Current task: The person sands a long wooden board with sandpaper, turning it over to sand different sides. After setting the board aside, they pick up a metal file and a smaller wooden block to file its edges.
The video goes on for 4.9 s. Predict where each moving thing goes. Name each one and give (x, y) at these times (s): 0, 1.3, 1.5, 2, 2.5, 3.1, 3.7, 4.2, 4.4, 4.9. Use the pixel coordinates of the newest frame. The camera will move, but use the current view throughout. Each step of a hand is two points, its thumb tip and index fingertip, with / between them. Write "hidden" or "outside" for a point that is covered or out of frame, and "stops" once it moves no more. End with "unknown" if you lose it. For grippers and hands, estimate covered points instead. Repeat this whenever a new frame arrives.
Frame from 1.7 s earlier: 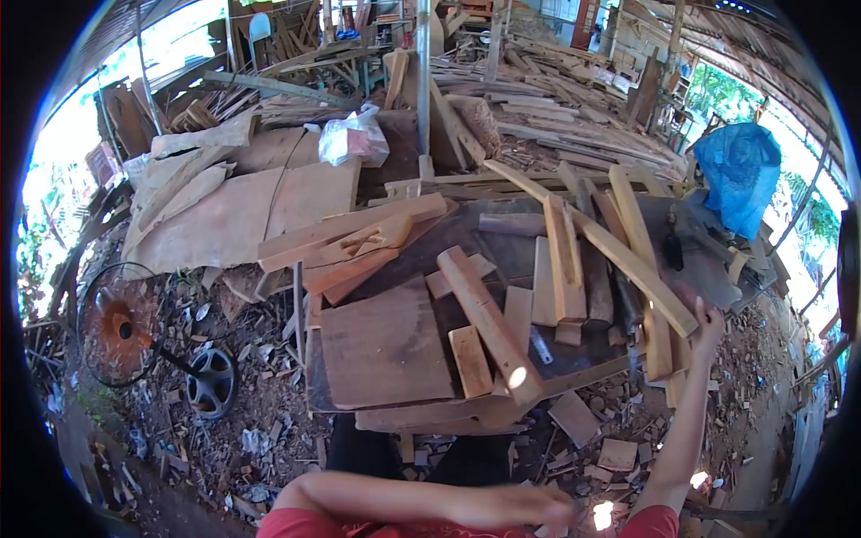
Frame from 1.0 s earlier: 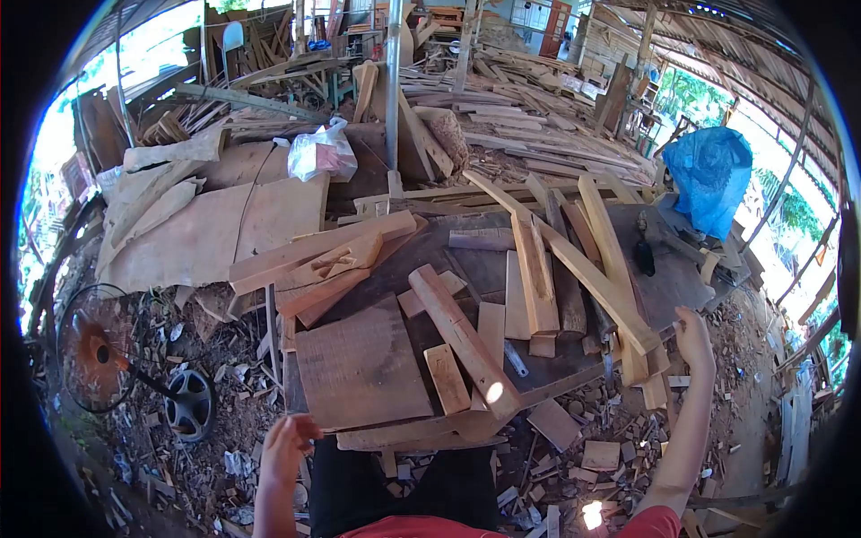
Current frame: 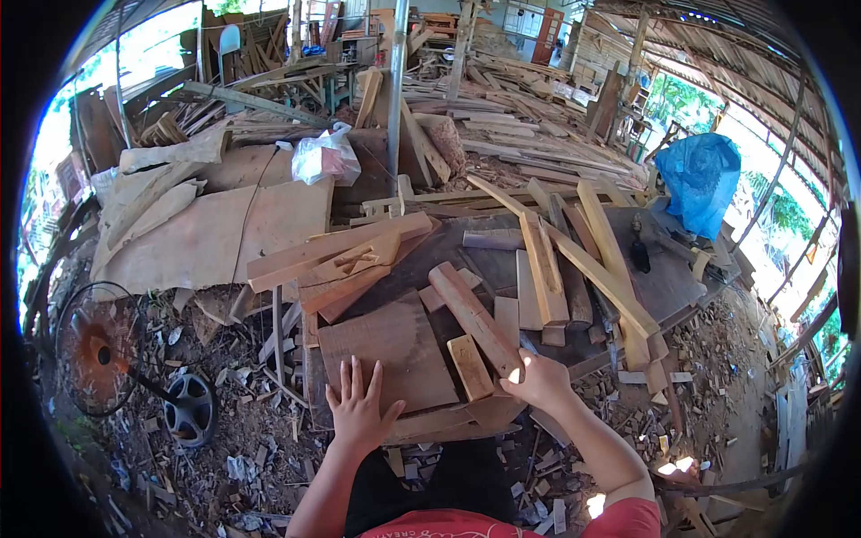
long reddish wooden board: (479, 323) (527, 293) (526, 290) (526, 291) (527, 293) (529, 304) stops
small pale wooden block: (448, 289) (448, 289) (448, 289) (452, 287) (428, 302) (417, 313) (420, 313) stops
left hand: (402, 405)/(377, 365) (533, 396)/(527, 350) (483, 318)/(472, 282) (464, 295)/(468, 277) (439, 317)/(443, 287) (432, 320)/(418, 288) stops
right hand: (504, 384)/(523, 353) (538, 341)/(558, 330) (539, 340)/(559, 329) (538, 341)/(560, 329) (537, 341)/(558, 330) (543, 345)/(564, 331) (617, 375)/(627, 374) (619, 365)/(615, 368) (618, 365)/(613, 368) (622, 370)/(616, 375)

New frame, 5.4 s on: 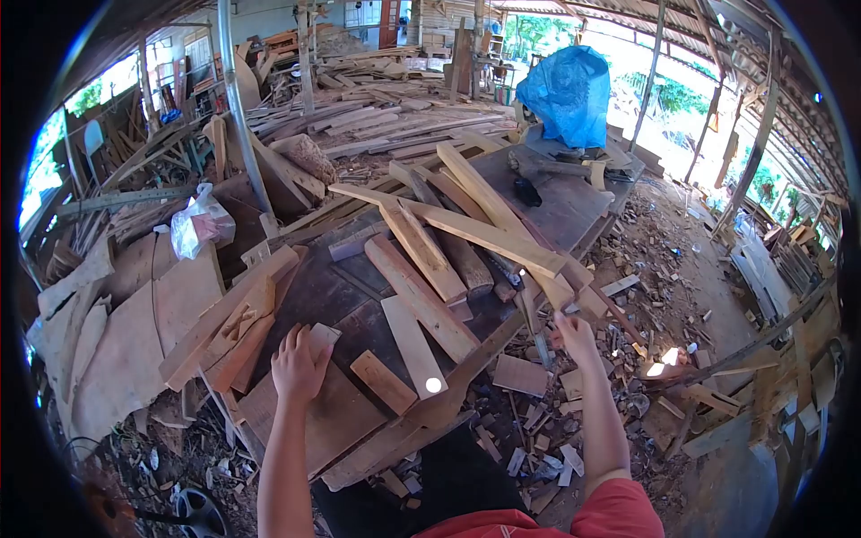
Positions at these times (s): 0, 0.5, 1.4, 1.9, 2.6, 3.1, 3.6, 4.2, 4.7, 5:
small pale wooden block: (313, 347) (313, 348) (271, 382) (271, 382) (271, 382) (271, 382) (294, 359) (293, 353) (295, 347) (302, 339)
metal file: (531, 316) (527, 304) (360, 337) (335, 353) (323, 349) (319, 350) (336, 303) (310, 306) (324, 314) (327, 305)
left hand: (327, 348)/(304, 327) (326, 348)/(303, 327) (372, 368)/(386, 362) (340, 364)/(352, 364) (316, 347)/(329, 343) (306, 343)/(321, 338) (319, 335)/(300, 322) (326, 344)/(291, 328) (330, 341)/(297, 325) (336, 334)/(304, 318)
right hand: (553, 316)/(556, 327) (531, 334)/(534, 332) (394, 415)/(384, 399) (368, 417)/(366, 425) (376, 425)/(380, 437) (376, 417)/(379, 423) (384, 356)/(404, 363) (358, 335)/(374, 334) (372, 341)/(388, 341) (374, 336)/(390, 336)

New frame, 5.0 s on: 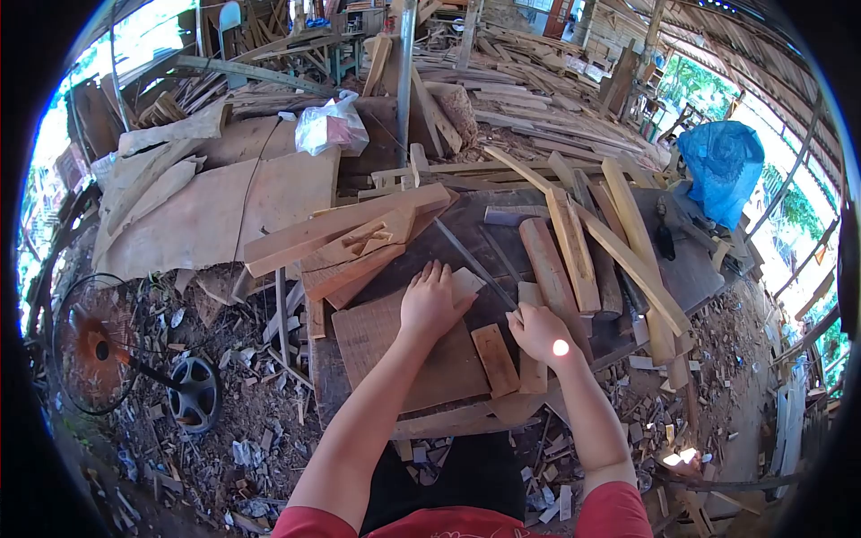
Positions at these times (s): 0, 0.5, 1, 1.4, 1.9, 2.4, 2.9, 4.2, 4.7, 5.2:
small pale wooden block: (453, 289) (452, 289) (458, 289) (455, 287) (460, 285) (471, 287) (468, 288) (453, 291) stops
metal file: (475, 264) (469, 266) (490, 288) (506, 310) (483, 276) (479, 266) (468, 256) (457, 257) (472, 274) (465, 262)
left hand: (471, 296)/(443, 265) (472, 295)/(445, 265) (477, 301)/(453, 268) (476, 302)/(455, 271) (475, 301)/(454, 271) (475, 300)/(458, 285) (464, 286)/(447, 288) (471, 302)/(446, 270) stops
right hand: (512, 315)/(524, 322) (504, 318)/(516, 323) (523, 348)/(533, 351) (541, 370)/(553, 377) (514, 325)/(522, 333) (514, 322)/(521, 328) (503, 312)/(512, 318) (493, 308)/(502, 312) (507, 327)/(517, 331) (496, 316)/(507, 320)

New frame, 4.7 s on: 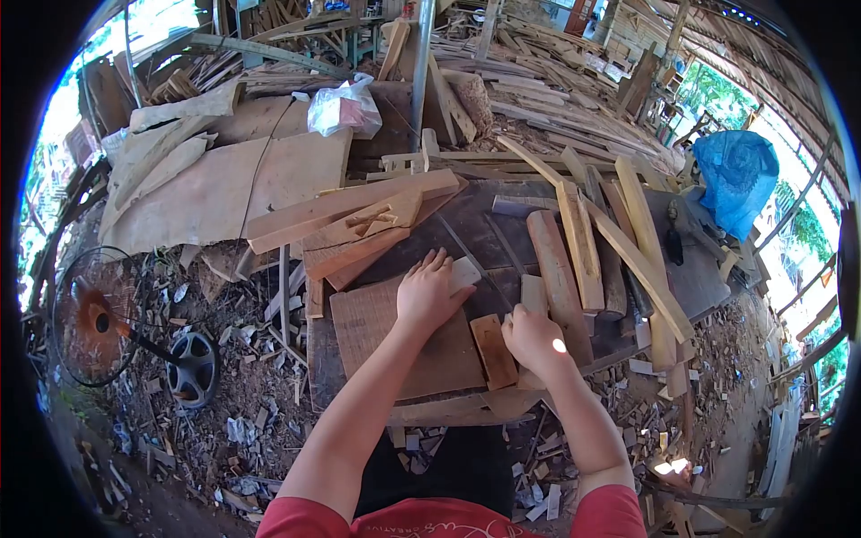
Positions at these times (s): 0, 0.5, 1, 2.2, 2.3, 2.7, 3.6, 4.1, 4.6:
metal file: (475, 262) (469, 250) (464, 250) (498, 295) (500, 292) (473, 260) (474, 258) (471, 256) (466, 255)
right hand: (508, 319)/(518, 324) (497, 307)/(508, 312) (495, 305)/(506, 309) (538, 357)/(550, 364) (537, 352)/(549, 358) (506, 314)/(515, 319) (510, 320)/(517, 326) (500, 310)/(509, 315) (492, 303)/(502, 307)

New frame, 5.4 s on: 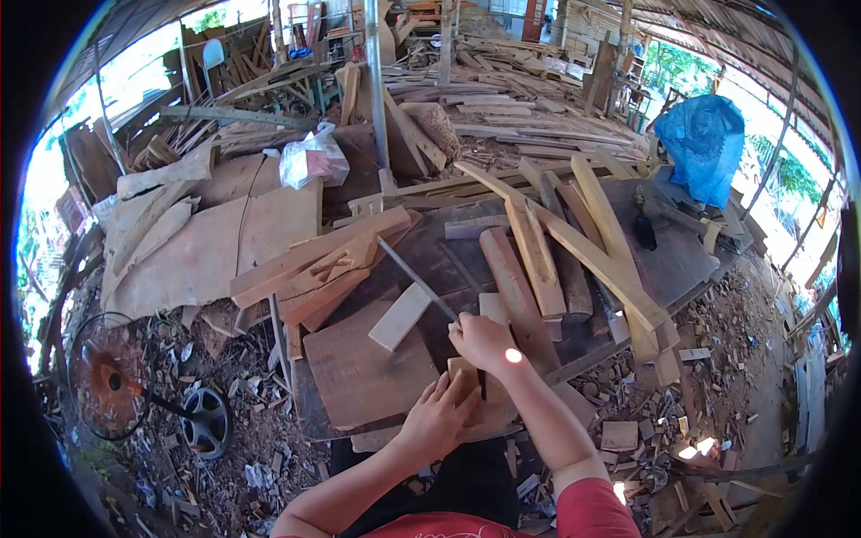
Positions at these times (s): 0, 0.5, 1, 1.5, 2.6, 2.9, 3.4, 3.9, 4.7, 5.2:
metal file: (418, 281) (453, 260) (459, 261) (446, 277) (481, 308) (495, 268) (412, 269) (404, 280) (434, 320) (419, 301)
small orange-brown wooden block: (465, 387) (470, 368) (424, 342) (472, 184) (477, 210) stops
flat pale wooden slat: (495, 313) (495, 313) (495, 313) (495, 313) (495, 313) (481, 302) (476, 289) stops
left hand: (470, 426)/(479, 387) (464, 403)/(461, 371) (419, 372)/(402, 322) (472, 206)/(483, 173) (415, 309)/(384, 280) (426, 321)/(402, 288) (417, 329)/(396, 296) stops
right hand: (455, 326)/(464, 329) (471, 316)/(476, 328) (477, 329)/(481, 344) (468, 332)/(479, 345) (484, 375)/(480, 389) (493, 326)/(494, 344) (441, 326)/(453, 332) (434, 334)/(446, 335) (467, 385)/(478, 384) (452, 358)/(463, 358)

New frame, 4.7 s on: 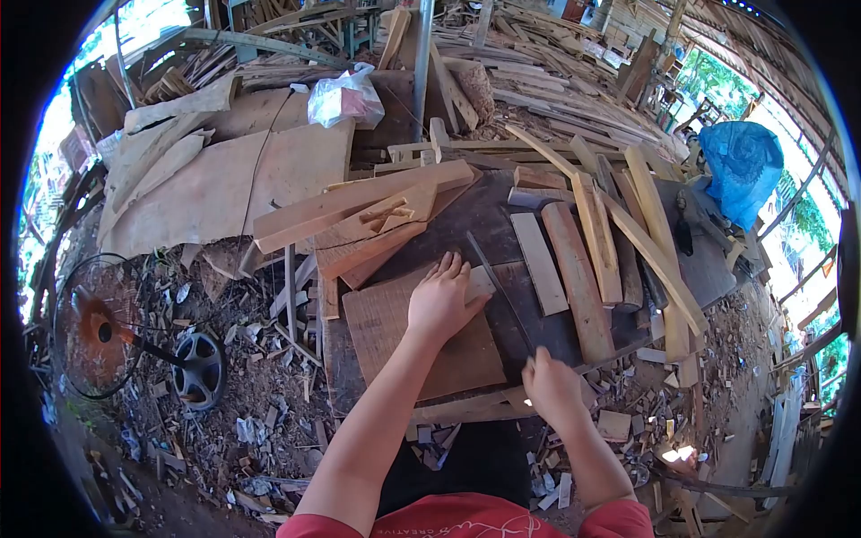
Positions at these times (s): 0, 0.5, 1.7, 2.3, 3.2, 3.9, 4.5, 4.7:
metal file: (500, 291) (488, 268) (502, 295) (477, 251) (498, 285) (499, 285) (477, 249) (499, 286)
right hand: (529, 365)/(539, 364) (517, 335)/(527, 336) (530, 368)/(539, 367) (509, 321)/(519, 320) (527, 359)/(538, 358) (529, 358)/(538, 356) (510, 320)/(519, 320) (531, 356)/(540, 355)

